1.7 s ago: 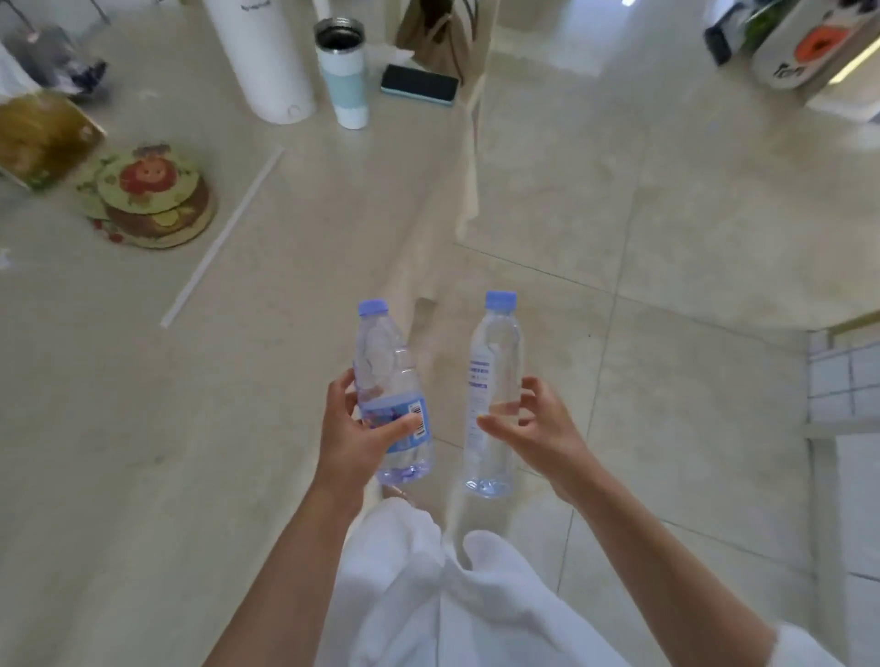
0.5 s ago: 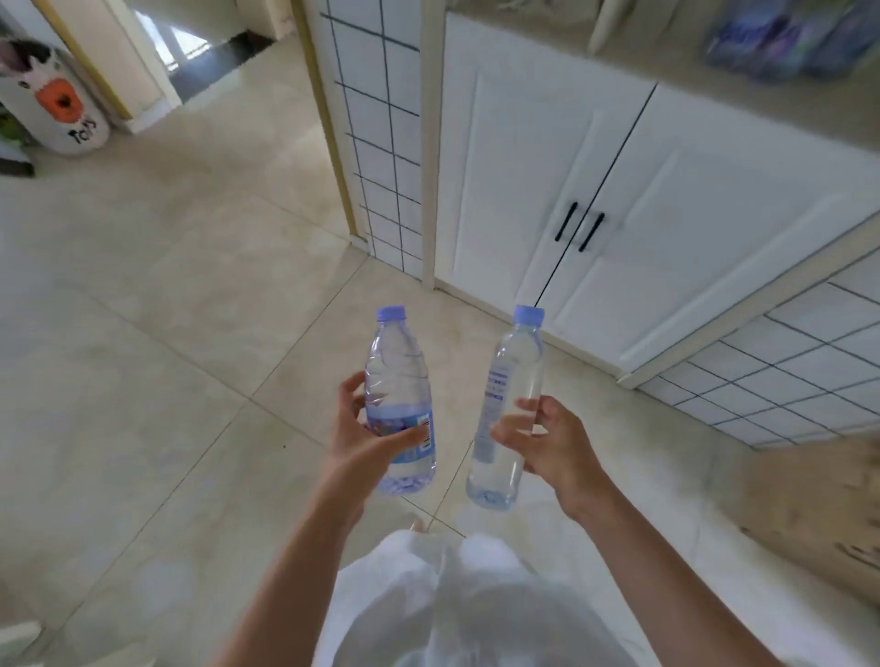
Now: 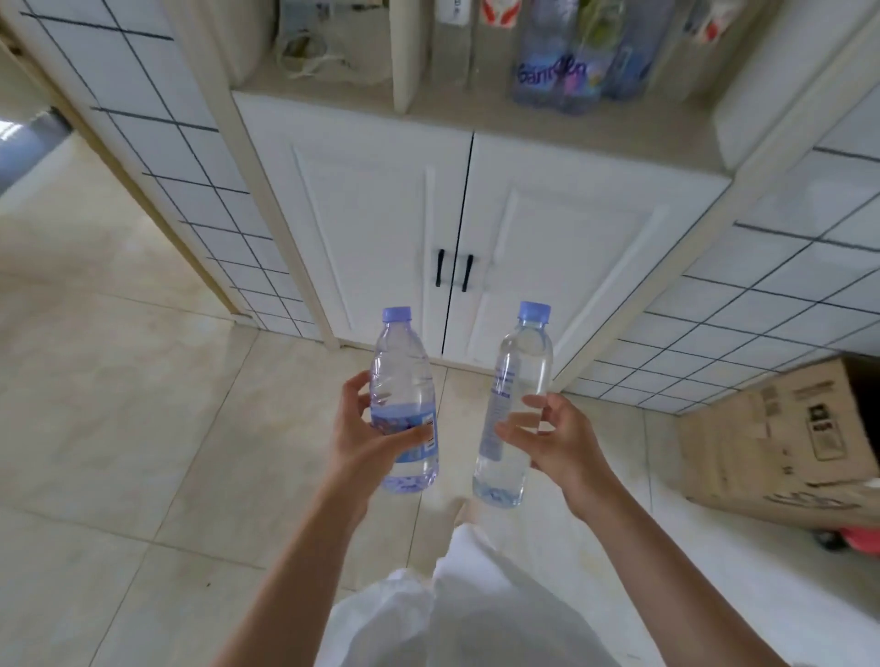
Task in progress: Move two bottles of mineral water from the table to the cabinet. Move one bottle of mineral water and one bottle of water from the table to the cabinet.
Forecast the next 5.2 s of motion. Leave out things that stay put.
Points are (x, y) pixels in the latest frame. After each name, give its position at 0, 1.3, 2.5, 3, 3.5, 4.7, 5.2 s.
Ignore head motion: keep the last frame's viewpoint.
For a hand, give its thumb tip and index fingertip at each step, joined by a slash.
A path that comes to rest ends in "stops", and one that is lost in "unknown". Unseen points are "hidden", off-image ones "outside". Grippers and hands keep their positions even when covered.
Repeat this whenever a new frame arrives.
blue-capped Ganten water bottle: (404, 402) (656, 32) (658, 46) (659, 39) (658, 39) hidden hidden
slim blue-capped bottle with pale label: (513, 407) (727, 35) (721, 45) (713, 41) (716, 39) hidden hidden
left hand: (429, 436)/(383, 376) (667, 85)/(630, 33) (649, 102)/(621, 53) (649, 98)/(624, 46) (637, 119)/(622, 70) (482, 511)/(469, 504) outside
right hand: (494, 427)/(521, 401) (683, 75)/(720, 68) (678, 103)/(716, 73) (671, 97)/(706, 77) (674, 119)/(694, 108) (518, 436)/(488, 416) outside

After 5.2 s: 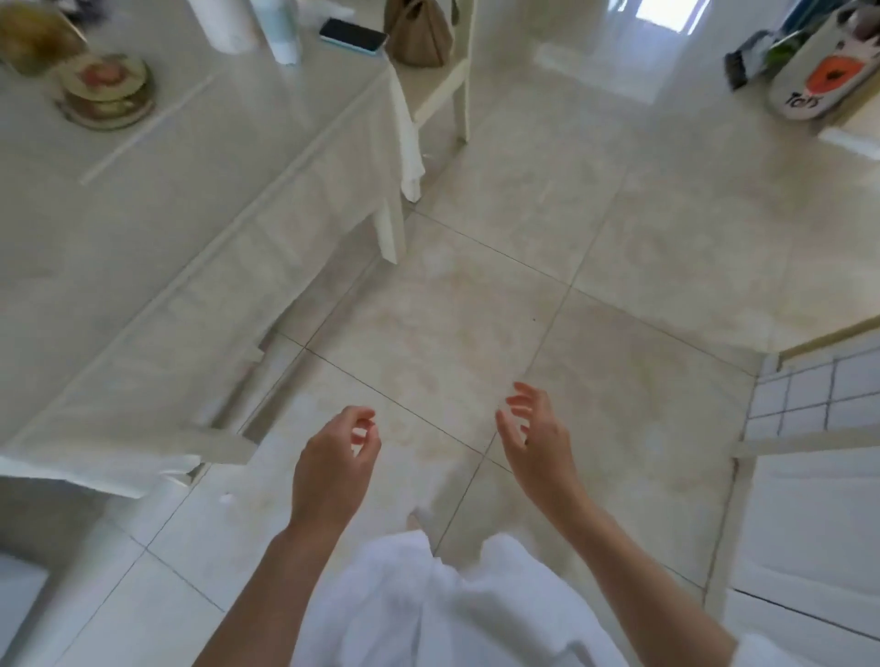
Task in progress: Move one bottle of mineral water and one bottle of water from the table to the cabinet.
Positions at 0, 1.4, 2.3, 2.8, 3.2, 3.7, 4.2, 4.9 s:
blue-capped Ganten water bottle: hidden outside outside outside outside outside outside (4, 211)
white-capped bottle with red and white label: hidden outside outside outside outside outside outside (74, 172)
left hand: (370, 428)/(374, 416) outside outside outside unknown
right hand: (500, 412)/(514, 386) (38, 240)/(42, 221) outside outside outside outside outside (44, 171)/(75, 173)

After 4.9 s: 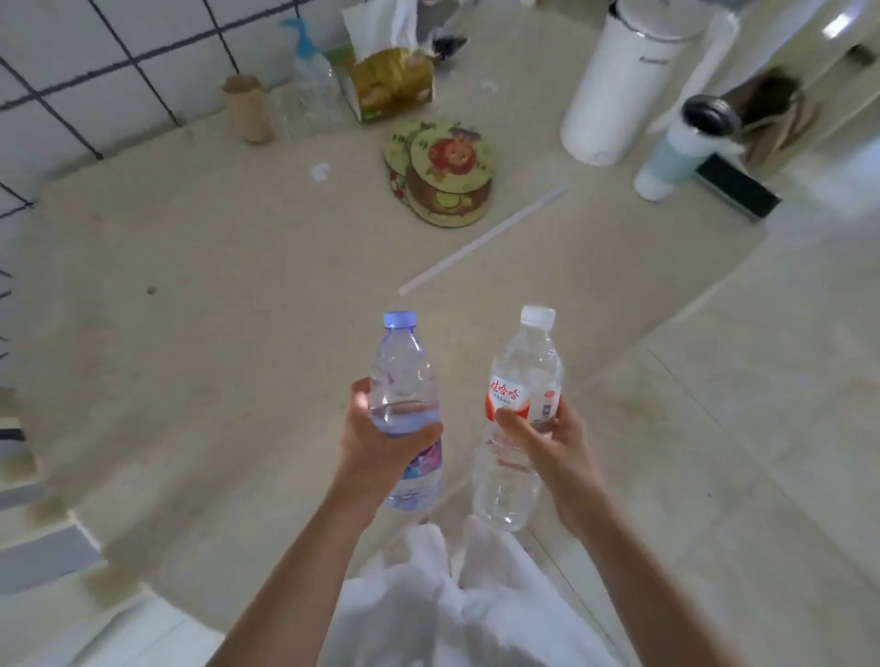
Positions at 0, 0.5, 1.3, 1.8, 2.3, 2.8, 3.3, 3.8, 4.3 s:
blue-capped Ganten water bottle: (406, 413) (758, 543) outside outside outside hidden hidden hidden hidden
white-capped bottle with red and white label: (518, 418) outside outside outside outside hidden hidden hidden hidden
left hand: (441, 429)/(398, 389) (806, 597)/(765, 513) outside outside outside unknown
right hand: (495, 417)/(504, 400) outside outside outside outside unknown

